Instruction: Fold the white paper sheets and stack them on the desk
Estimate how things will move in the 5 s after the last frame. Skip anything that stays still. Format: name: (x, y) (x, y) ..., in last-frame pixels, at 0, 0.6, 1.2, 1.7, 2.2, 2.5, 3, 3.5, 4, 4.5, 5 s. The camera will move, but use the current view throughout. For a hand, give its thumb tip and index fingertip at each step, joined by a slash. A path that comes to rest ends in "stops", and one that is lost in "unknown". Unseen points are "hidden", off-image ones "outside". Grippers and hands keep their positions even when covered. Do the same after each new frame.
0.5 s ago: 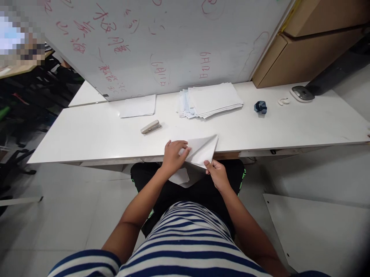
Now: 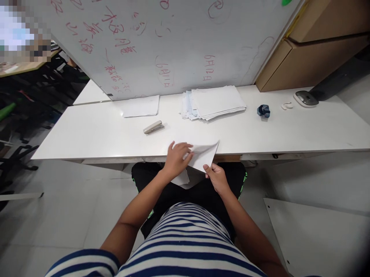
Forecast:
white paper sheets: (199, 155) (196, 154) (184, 155) (185, 133) (191, 149) (195, 154) (190, 155) (191, 153) stops
beige stapler: (153, 127) (153, 127) (153, 127) (153, 127) (153, 127) (155, 126) (160, 138) (160, 136) (162, 136) stops
left hand: (191, 153)/(190, 155) (186, 165)/(185, 163) (165, 162)/(169, 157) (166, 140)/(169, 137) (163, 137)/(164, 132) (155, 119)/(156, 124) (163, 129)/(162, 137) (169, 124)/(169, 122) (172, 129)/(171, 123) stops
right hand: (204, 165)/(208, 175) (215, 158)/(206, 164) (200, 161)/(200, 154) (194, 140)/(196, 137) (204, 153)/(206, 152) (206, 158)/(207, 157) (203, 156)/(203, 154) stops

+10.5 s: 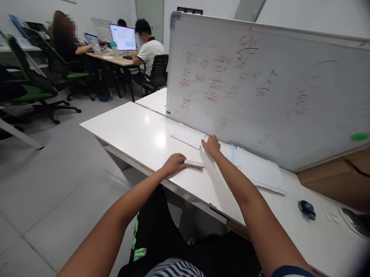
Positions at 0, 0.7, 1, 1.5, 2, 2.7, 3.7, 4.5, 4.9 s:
white paper sheets: hidden (259, 167) (262, 169) (262, 171) (240, 181) (219, 198) (207, 218) (230, 186) (228, 196)
left hand: (188, 166)/(188, 161) (190, 164)/(187, 159) (189, 164)/(187, 158) (189, 164)/(187, 159) (191, 167)/(190, 158) (201, 207)/(202, 203) (194, 212)/(194, 211) (214, 185)/(213, 183) (213, 183)/(208, 174)
right hand: (204, 140)/(209, 136) (249, 178)/(256, 175) (252, 179)/(254, 175) (257, 181)/(253, 177) (239, 199)/(235, 192) (220, 226)/(220, 214) (229, 232)/(224, 237) (243, 198)/(237, 192) (244, 224)/(235, 217)

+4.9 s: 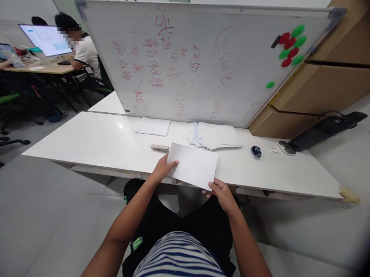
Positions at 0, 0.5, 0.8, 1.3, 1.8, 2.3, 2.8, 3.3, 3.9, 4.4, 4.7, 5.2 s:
white paper sheets: (193, 165) (196, 178) (199, 179) (203, 175) (201, 176) (200, 179) (191, 180) (187, 199) (191, 160) (194, 177) (198, 186) (189, 163)
left hand: (178, 160)/(176, 155) (205, 203)/(202, 180) (199, 186)/(196, 181) (195, 185)/(195, 171) (185, 170)/(186, 169) (189, 181)/(189, 173) (163, 185)/(173, 182) (174, 193)/(176, 194) (180, 165)/(180, 166) (180, 178)/(181, 174) (174, 162)/(173, 164) (169, 138)/(168, 136)
right hand: (207, 181)/(203, 180) (206, 191)/(202, 194) (206, 190)/(203, 194) (206, 194)/(201, 197) (206, 194)/(204, 200) (215, 190)/(203, 200) (208, 186)/(204, 182) (203, 193)/(199, 190) (201, 169)/(198, 167) (205, 182)/(203, 179) (212, 191)/(210, 188) (203, 171)/(200, 170)

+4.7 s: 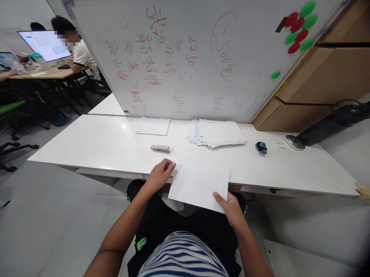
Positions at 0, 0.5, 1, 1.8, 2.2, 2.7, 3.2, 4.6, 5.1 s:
white paper sheets: (199, 187) (190, 163) (187, 162) stops
left hand: (174, 164)/(174, 165) (169, 138)/(168, 136) (169, 139)/(170, 137) (166, 135)/(168, 137) (166, 135)/(168, 138) (168, 138)/(168, 138) (169, 138)/(169, 139) stops
right hand: (215, 192)/(212, 188) (204, 172)/(202, 170) (201, 170)/(199, 169) stops

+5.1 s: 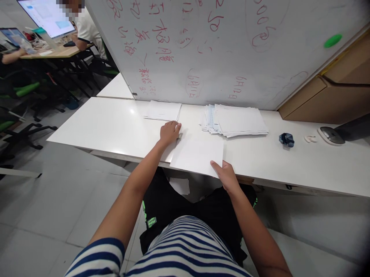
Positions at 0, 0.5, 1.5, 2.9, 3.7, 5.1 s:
white paper sheets: (198, 152) (197, 152) (199, 153) (186, 118) (162, 113) (162, 113)
left hand: (179, 124)/(179, 127) (179, 124)/(180, 127) (181, 126)/(180, 126) (180, 129)/(180, 132) (180, 129)/(178, 133) (183, 132)/(176, 133)
right hand: (211, 160)/(210, 160) (211, 160)/(209, 160) (211, 161)/(210, 160) (200, 124)/(202, 122) (193, 113)/(197, 112) (226, 132)/(224, 132)

